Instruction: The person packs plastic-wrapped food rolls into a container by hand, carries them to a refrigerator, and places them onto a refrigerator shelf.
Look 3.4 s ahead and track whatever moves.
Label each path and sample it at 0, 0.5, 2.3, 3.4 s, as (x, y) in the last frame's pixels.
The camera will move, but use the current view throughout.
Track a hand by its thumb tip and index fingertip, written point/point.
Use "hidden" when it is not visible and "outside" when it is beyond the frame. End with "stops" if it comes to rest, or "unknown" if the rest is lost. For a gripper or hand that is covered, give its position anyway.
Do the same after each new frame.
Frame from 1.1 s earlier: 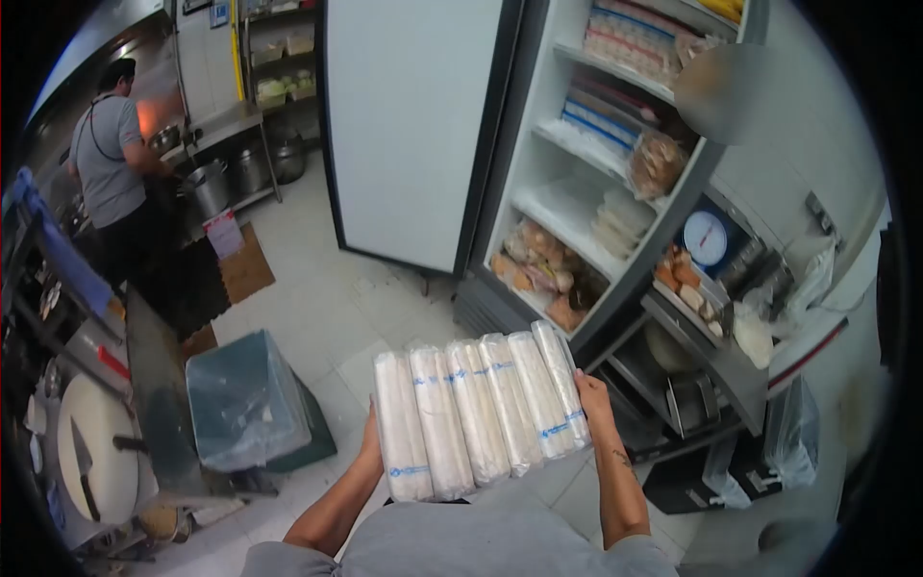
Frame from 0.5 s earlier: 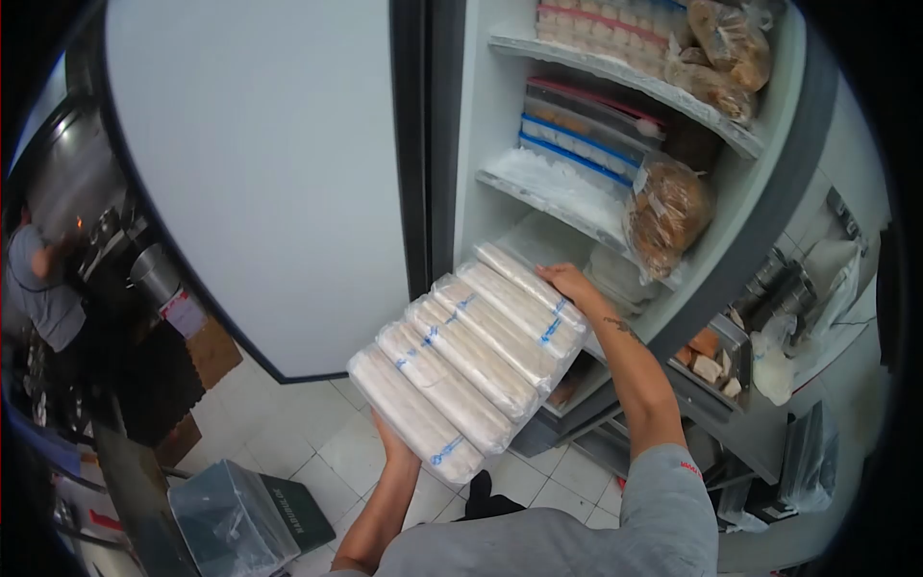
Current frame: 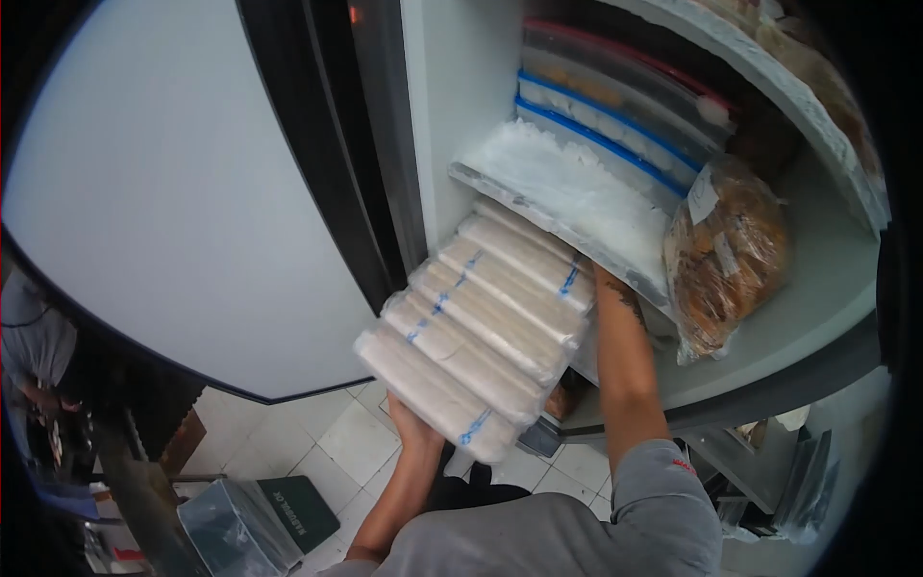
tray of plastic-wrapped food rolls: (476, 332) (527, 270) (547, 260) (547, 260)
left hand: (395, 376)/(413, 357) (494, 308)/(496, 317) (210, 222)/(235, 213) (327, 289)/(341, 273)
right hand: (567, 201)/(583, 189) (559, 232)/(574, 220) outside outside

